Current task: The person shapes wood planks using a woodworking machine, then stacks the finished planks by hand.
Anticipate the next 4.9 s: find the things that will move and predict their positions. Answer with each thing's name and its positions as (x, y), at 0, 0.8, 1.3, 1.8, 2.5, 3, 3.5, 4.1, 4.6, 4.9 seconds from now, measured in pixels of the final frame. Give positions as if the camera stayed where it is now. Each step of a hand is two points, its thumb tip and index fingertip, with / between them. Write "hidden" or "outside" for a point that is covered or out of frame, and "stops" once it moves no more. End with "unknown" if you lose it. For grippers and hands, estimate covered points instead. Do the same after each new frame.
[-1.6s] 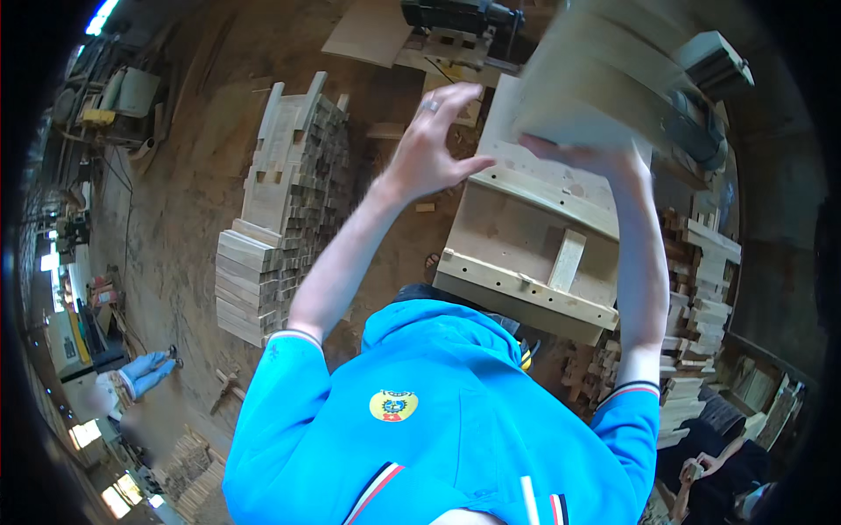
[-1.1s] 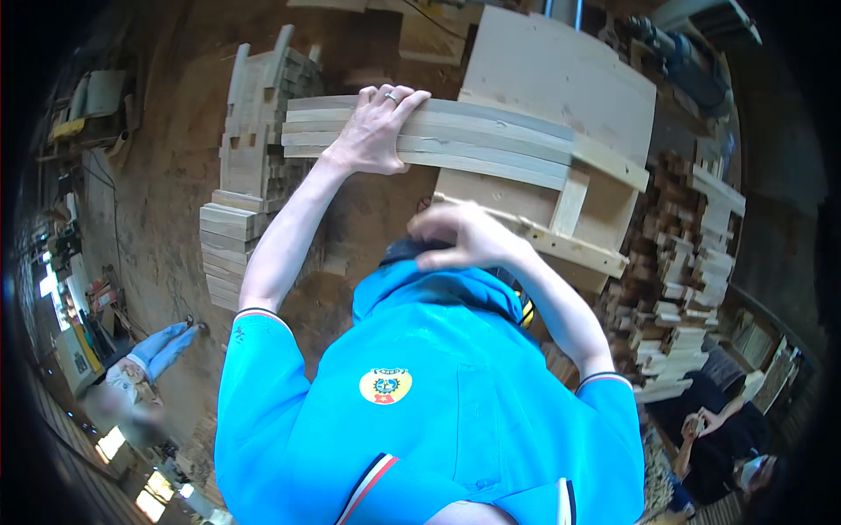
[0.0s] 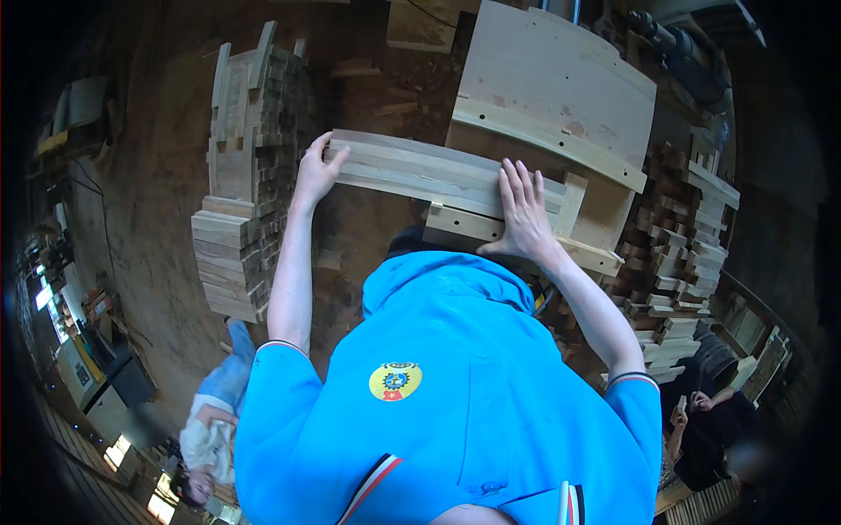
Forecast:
bundle of curved wooden planks: (444, 175) (494, 33) outside outside (534, 24) (443, 62) (239, 183) (221, 194) (221, 185) (209, 150)
bundle of short wooden offcuts: hidden hidden hidden (397, 21) (436, 308) (426, 318) (422, 320) (434, 217) (433, 228) (424, 240)
sliding saw table with wooden jig: (552, 144) (575, 20) outside outside (563, 53) (583, 171) stops
left hand: (346, 153)/(328, 131) (388, 41)/outside outside (404, 51)/(373, 15) (451, 309)/(430, 317) (434, 318)/(424, 324) (423, 314)/(425, 320) (425, 211)/(455, 223) (426, 224)/(454, 234) (417, 231)/(433, 235)
right hand: (479, 238)/(500, 165) (528, 92)/(532, 24) outside outside (544, 46)/(539, 7) (461, 90)/(446, 34) (233, 180)/(240, 179) (207, 200)/(219, 202) (224, 200)/(225, 187) (212, 153)/(211, 157)

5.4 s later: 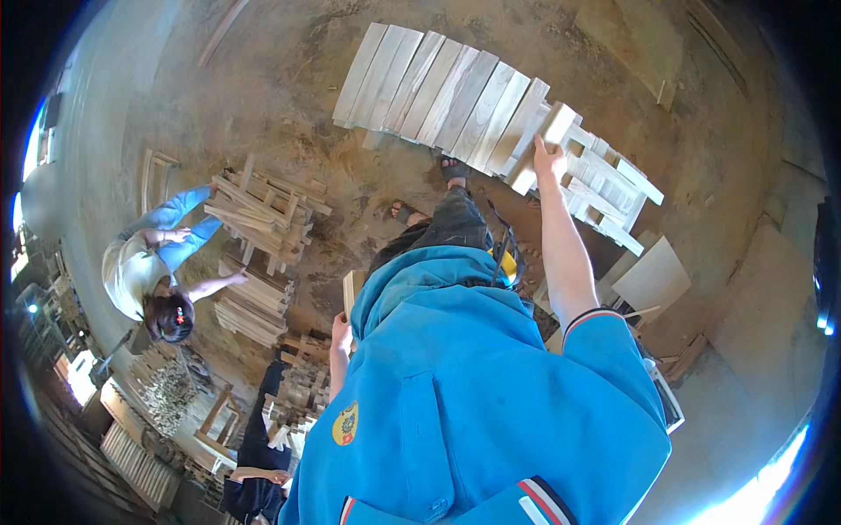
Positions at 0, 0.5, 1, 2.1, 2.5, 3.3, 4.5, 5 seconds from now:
bundle of curved wooden planks: (543, 147) (542, 129) hidden hidden hidden hidden hidden hidden
bundle of short wooden offcuts: (352, 302) (380, 307) (405, 302) (265, 390) (307, 432) (380, 463) (394, 448) hidden
left hand: (357, 312)/(349, 308) (385, 311)/(381, 306) (418, 306)/(409, 313) (270, 398)/(276, 396) (303, 434)/(317, 429) (374, 466)/(382, 456) (394, 448)/(401, 445) (361, 474)/(360, 466)
right hand: (540, 136)/(552, 147) (561, 118)/(566, 117) (411, 86)/(416, 78) (263, 391)/(266, 379) (302, 440)/(304, 427) (281, 391)/(278, 380) (291, 379)/(289, 369) (290, 361)/(291, 350)

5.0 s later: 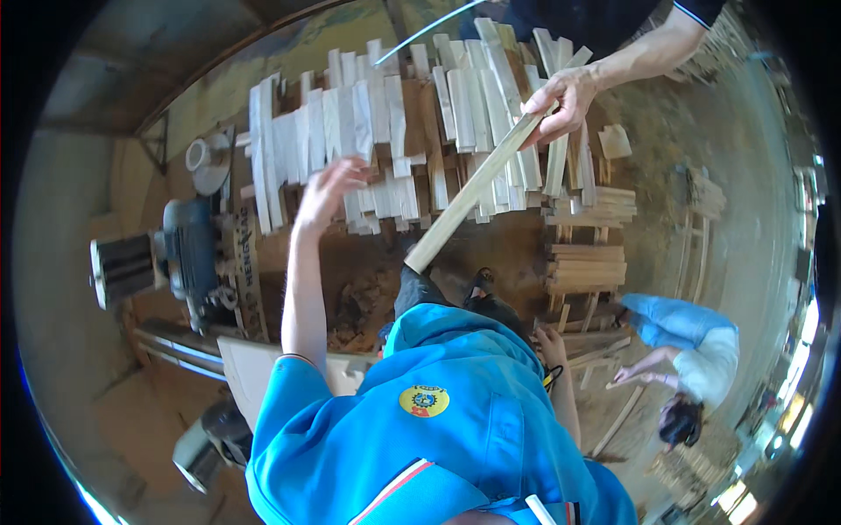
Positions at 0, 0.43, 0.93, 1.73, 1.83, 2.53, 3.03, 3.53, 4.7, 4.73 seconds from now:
sliding saw table with wooden jig: (256, 374) (256, 374) (256, 374) (256, 374) (256, 374) (256, 374) (256, 374) (276, 395) (206, 379) (208, 377)
curved wooden plank: (476, 186) (479, 187) (477, 294) (366, 490) (368, 483) (373, 428) (368, 431) (326, 426) (230, 390) (230, 389)
short wooden offcut: hidden hidden hidden hidden hidden hidden hidden hidden (356, 453) (372, 448)
left hand: (343, 163)/(354, 162) (493, 252)/(493, 248) (474, 435)/(448, 411) outside outside (374, 479)/(377, 481) (373, 480)/(370, 479) (337, 478)/(325, 475) (362, 458)/(364, 461) (382, 454)/(386, 458)
right hand: (537, 328)/(537, 328) (550, 300)/(549, 291) (463, 398)/(445, 359) (361, 483)/(346, 476) (355, 474)/(348, 463) (387, 452)/(352, 447) (376, 432)/(348, 439) (330, 426)/(304, 429) (237, 410)/(218, 405) (239, 412)/(220, 405)

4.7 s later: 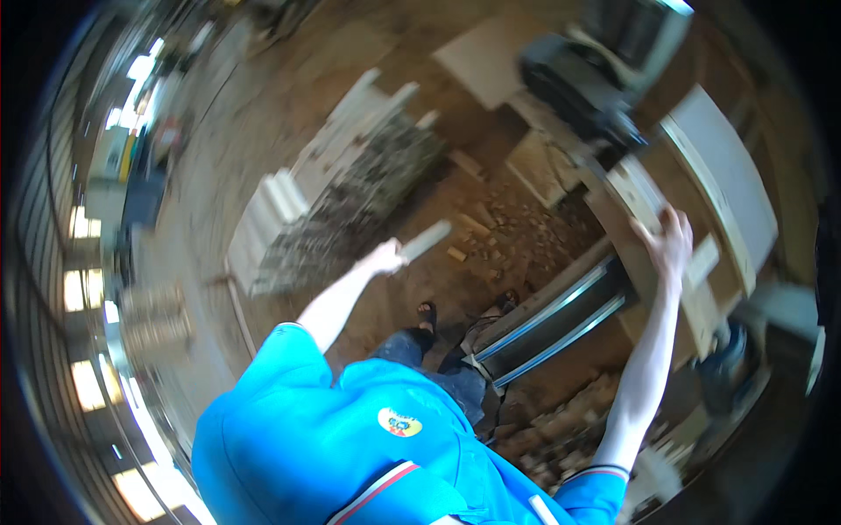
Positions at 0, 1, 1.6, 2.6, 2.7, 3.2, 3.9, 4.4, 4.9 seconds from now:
sliding saw table with wooden jig: (690, 223) (567, 306) (567, 306) (567, 306) (567, 306) (567, 306) (567, 306) hidden hidden
curved wooden plank: (650, 210) (328, 206) (332, 193) hidden hidden hidden hidden hidden hidden
short wooden offcut: (419, 245) (342, 361) (395, 401) (413, 395) (424, 405) (568, 494) (640, 469) hidden hidden
left hand: (403, 256)/(393, 246) (345, 369)/(349, 377) (399, 396)/(409, 403) (400, 391)/(416, 383) (415, 402)/(431, 394) (550, 488)/(568, 473) (636, 464)/(640, 454) (542, 454)/(550, 450) (452, 426)/(461, 423)
right hand: (634, 214)/(662, 195) (320, 204)/(335, 198) (325, 192)/(333, 187) (288, 292)/(296, 292) (303, 321)/(310, 319) (343, 456)/(343, 449) (345, 426)/(345, 418) (366, 392)/(368, 380) (338, 346)/(341, 336)

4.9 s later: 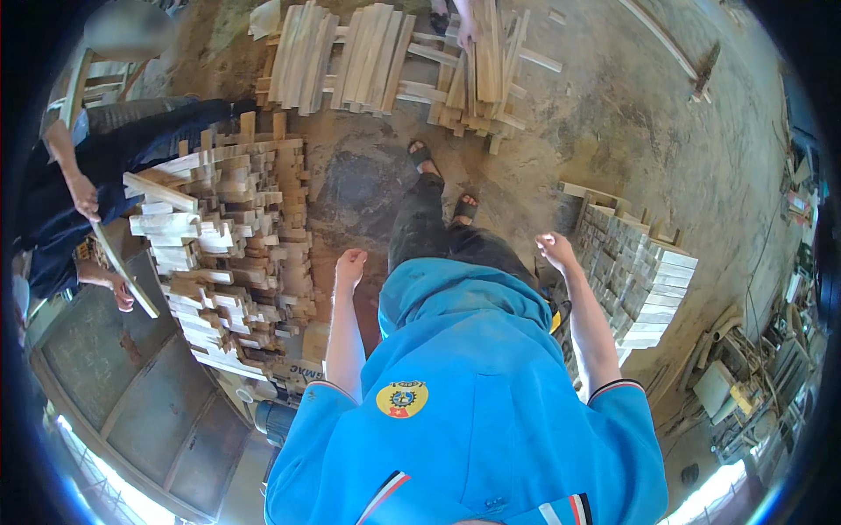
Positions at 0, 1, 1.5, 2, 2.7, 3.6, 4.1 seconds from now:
bundle of curved wooden planks: (486, 59) (486, 59) (486, 59) (487, 61) (486, 56) (486, 106) (500, 113)
left hand: (367, 251)/(363, 250) (394, 224)/(390, 226) (427, 154)/(420, 156) (487, 84)/(466, 78) (506, 76)/(473, 62) (490, 146)/(461, 118) (504, 141)/(469, 108)
right hand: (539, 238)/(542, 239) (525, 87)/(525, 92) (536, 178)/(551, 175) (552, 186)/(565, 159) (548, 182)/(560, 164) (533, 162)/(542, 151) (539, 90)/(503, 96)

